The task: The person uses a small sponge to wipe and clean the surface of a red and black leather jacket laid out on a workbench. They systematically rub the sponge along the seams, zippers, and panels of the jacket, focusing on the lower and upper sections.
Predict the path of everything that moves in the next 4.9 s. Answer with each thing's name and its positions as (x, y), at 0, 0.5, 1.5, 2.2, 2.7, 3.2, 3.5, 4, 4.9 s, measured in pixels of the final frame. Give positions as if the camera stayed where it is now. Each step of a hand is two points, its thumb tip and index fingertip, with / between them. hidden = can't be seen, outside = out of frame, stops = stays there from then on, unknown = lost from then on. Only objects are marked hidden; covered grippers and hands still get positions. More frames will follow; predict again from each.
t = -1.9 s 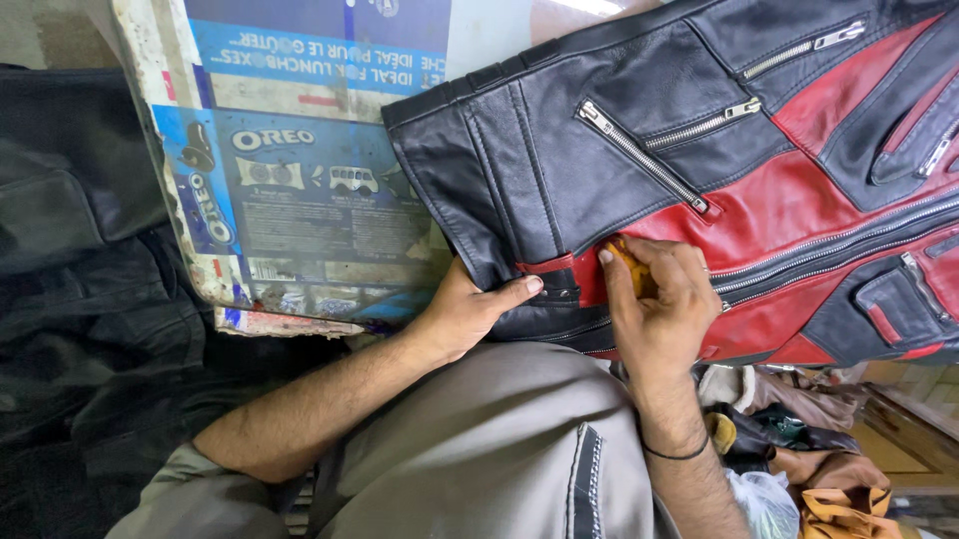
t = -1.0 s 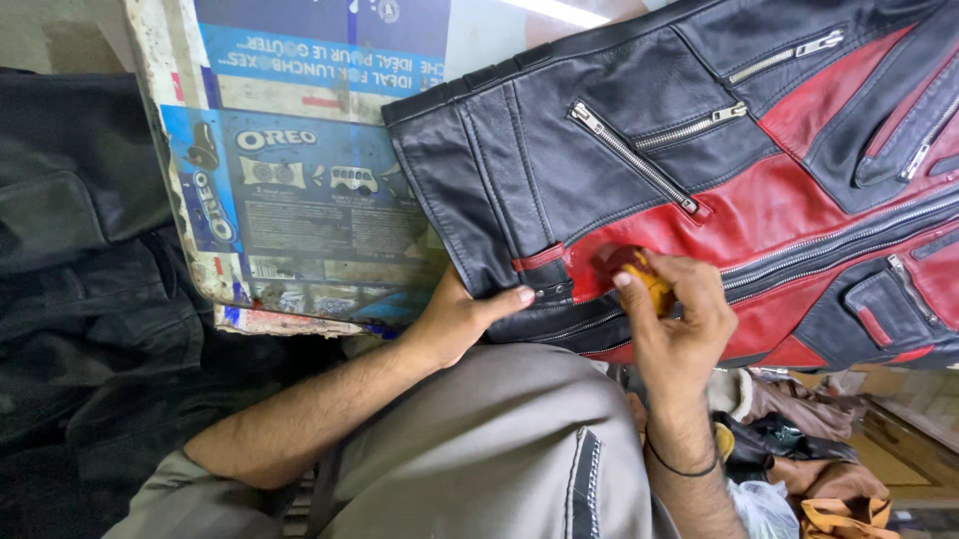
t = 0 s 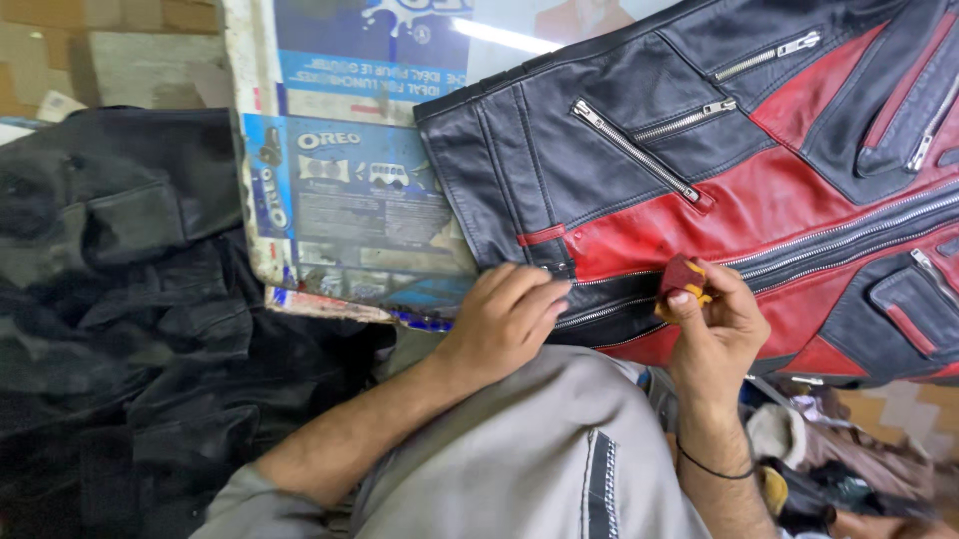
small yellow sponge stained red: (682, 284) (696, 293) (650, 278) (639, 268) (623, 262) (656, 279) (677, 268) (620, 272) (590, 253)
left hand: (555, 305)/(554, 279) (577, 280)/(564, 259) (574, 261)/(564, 258) (571, 264)/(557, 256) (569, 270)/(564, 257) (582, 278)/(584, 259) (605, 263)/(607, 253) (564, 257)/(568, 258) (571, 266)/(566, 262)
right hand: (677, 293)/(697, 267) (701, 307)/(712, 271) (654, 288)/(661, 264) (641, 281)/(649, 255) (641, 275)/(631, 254) (659, 297)/(666, 268) (685, 286)/(693, 256) (633, 281)/(622, 265) (619, 265)/(584, 248)

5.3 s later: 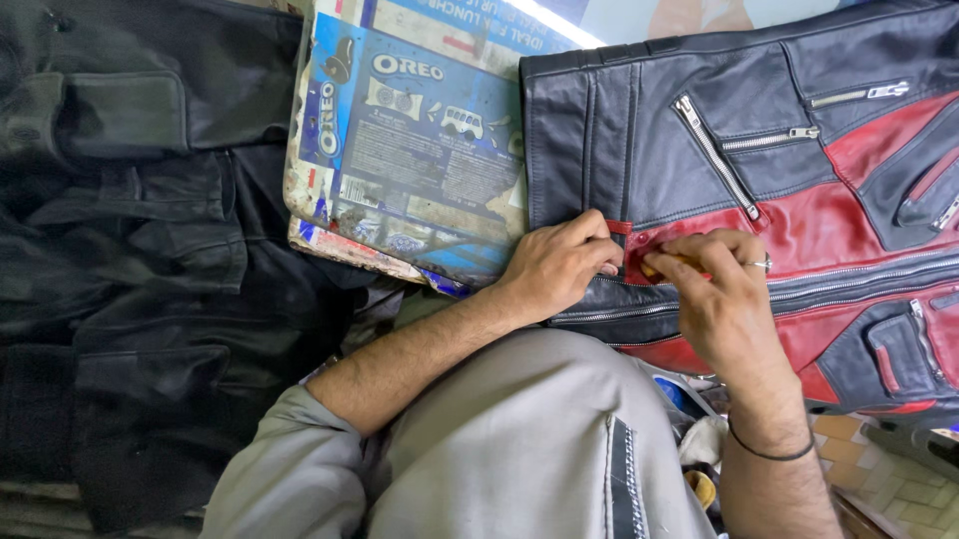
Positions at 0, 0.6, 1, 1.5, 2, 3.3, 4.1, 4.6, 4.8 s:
small yellow sponge stained red: (650, 264) (635, 271) (632, 274) (683, 295) (639, 285) (646, 281) (655, 280) (643, 279) (650, 284)
right hand: (681, 281)/(648, 256) (657, 298)/(630, 267) (657, 300)/(632, 270) (690, 308)/(690, 285) (661, 297)/(641, 275) (672, 297)/(647, 273) (652, 283)/(673, 278) (645, 290)/(649, 277) (651, 292)/(653, 279)

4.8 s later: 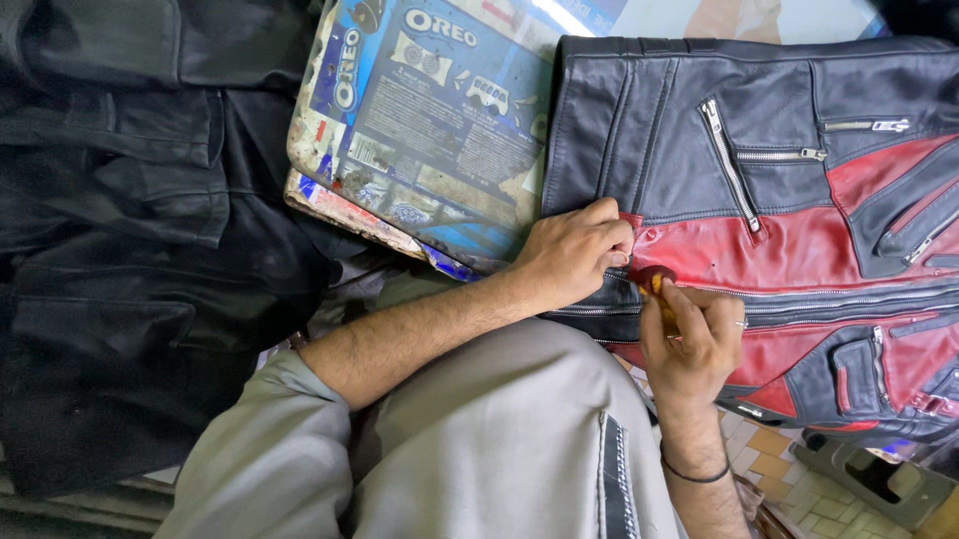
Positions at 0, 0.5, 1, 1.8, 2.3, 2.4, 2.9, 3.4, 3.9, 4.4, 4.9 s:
small yellow sponge stained red: (656, 286) (665, 286) (655, 284) (661, 265) (662, 257) (655, 254) (746, 285) (790, 344) (785, 338) (818, 387) (850, 414)
left hand: (618, 254)/(616, 250) (612, 250)/(615, 249) (617, 253)/(617, 249) (613, 257)/(617, 255) (612, 257)/(614, 256) (613, 258)/(613, 255) (617, 257)/(619, 244) (589, 273)/(614, 243) (632, 289)/(654, 244) (630, 291)/(641, 264) (601, 291)/(601, 262)
right hand: (654, 294)/(662, 281) (659, 297)/(670, 282) (658, 296)/(675, 281) (658, 268)/(678, 258) (656, 254)/(676, 249) (656, 252)/(675, 247) (746, 284)/(764, 281) (809, 359)/(804, 337) (801, 352)/(801, 330) (835, 410)/(827, 379) (866, 428)/(876, 417)

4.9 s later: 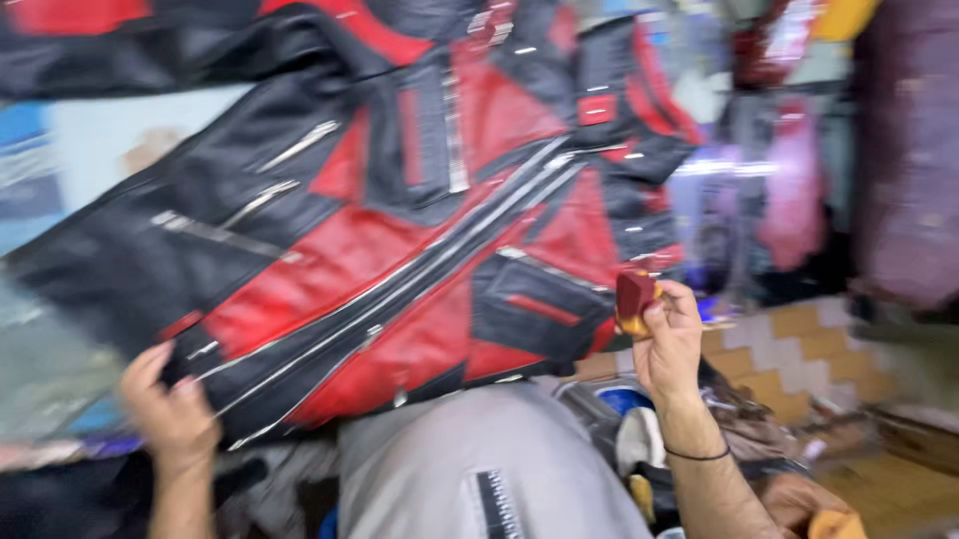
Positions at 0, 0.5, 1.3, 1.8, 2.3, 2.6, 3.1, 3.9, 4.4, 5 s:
small yellow sponge stained red: (635, 301) (848, 188) (835, 229) (823, 218) (598, 277) (419, 337) (318, 342) (272, 327) (261, 338) (272, 316)
left hand: (185, 375)/(165, 353) (197, 379)/(183, 361) (190, 377)/(169, 360) (209, 356)/(191, 337) (207, 364)/(169, 351) (194, 376)/(158, 359) (189, 375)/(224, 358) (189, 388)/(239, 371) stops
right hand: (658, 303)/(663, 285) (839, 193)/(857, 173) (829, 231)/(837, 215) (807, 230)/(812, 216) (608, 300)/(602, 284) (437, 332)/(432, 321) (318, 344)/(321, 329) (271, 332)/(265, 326) (265, 339)/(258, 329) (272, 321)/(267, 315)

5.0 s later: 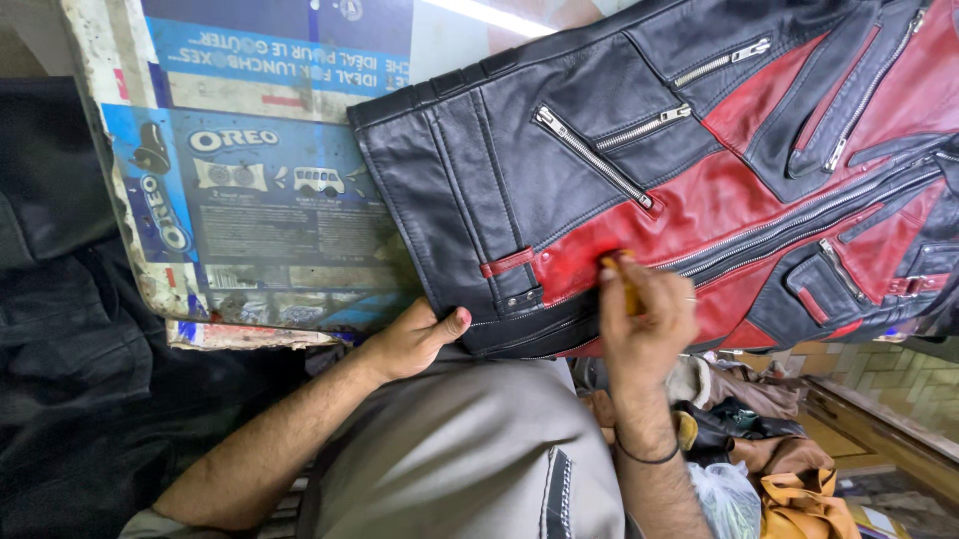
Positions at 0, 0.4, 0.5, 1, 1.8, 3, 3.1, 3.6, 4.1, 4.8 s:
small yellow sponge stained red: (619, 269) (595, 263) (640, 253) (636, 238) (624, 250) (625, 272) (597, 265) (601, 256) (632, 236) (628, 236)
right hand: (608, 272)/(621, 270) (603, 263)/(615, 257) (621, 254)/(635, 249) (618, 242)/(631, 235) (620, 252)/(636, 248) (610, 275)/(624, 273) (608, 266)/(620, 264) (601, 253)/(619, 249) (610, 235)/(629, 240) (604, 233)/(623, 236)

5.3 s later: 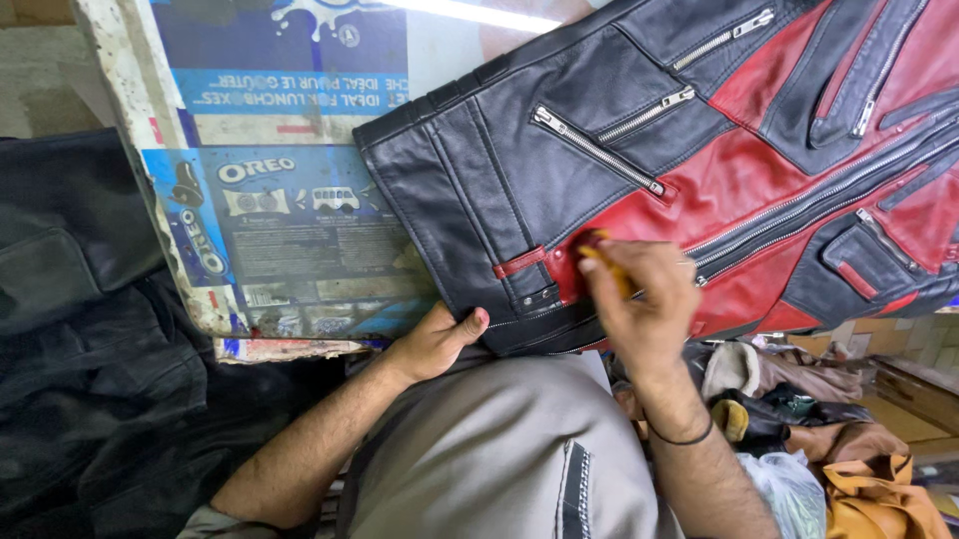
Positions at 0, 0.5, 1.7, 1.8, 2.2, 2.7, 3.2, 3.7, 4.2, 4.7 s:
small yellow sponge stained red: (598, 253) (613, 245) (579, 273) (591, 261) (580, 262) (571, 255) (601, 262) (602, 263) (681, 250) (793, 296)
left hand: (485, 315)/(505, 287) (484, 315)/(503, 282) (487, 310)/(507, 287) (485, 311)/(507, 283) (482, 307)/(502, 296) (473, 309)/(490, 301) (465, 310)/(482, 294) (464, 305)/(478, 295) (458, 299)/(473, 269) (458, 288)/(470, 254)
right hand: (601, 253)/(617, 249) (595, 247)/(608, 241) (604, 287)/(592, 271) (608, 281)/(595, 267) (598, 277)/(591, 266) (581, 264)/(582, 251) (605, 275)/(611, 267) (603, 279)/(609, 267) (666, 249)/(679, 242) (791, 302)/(816, 287)

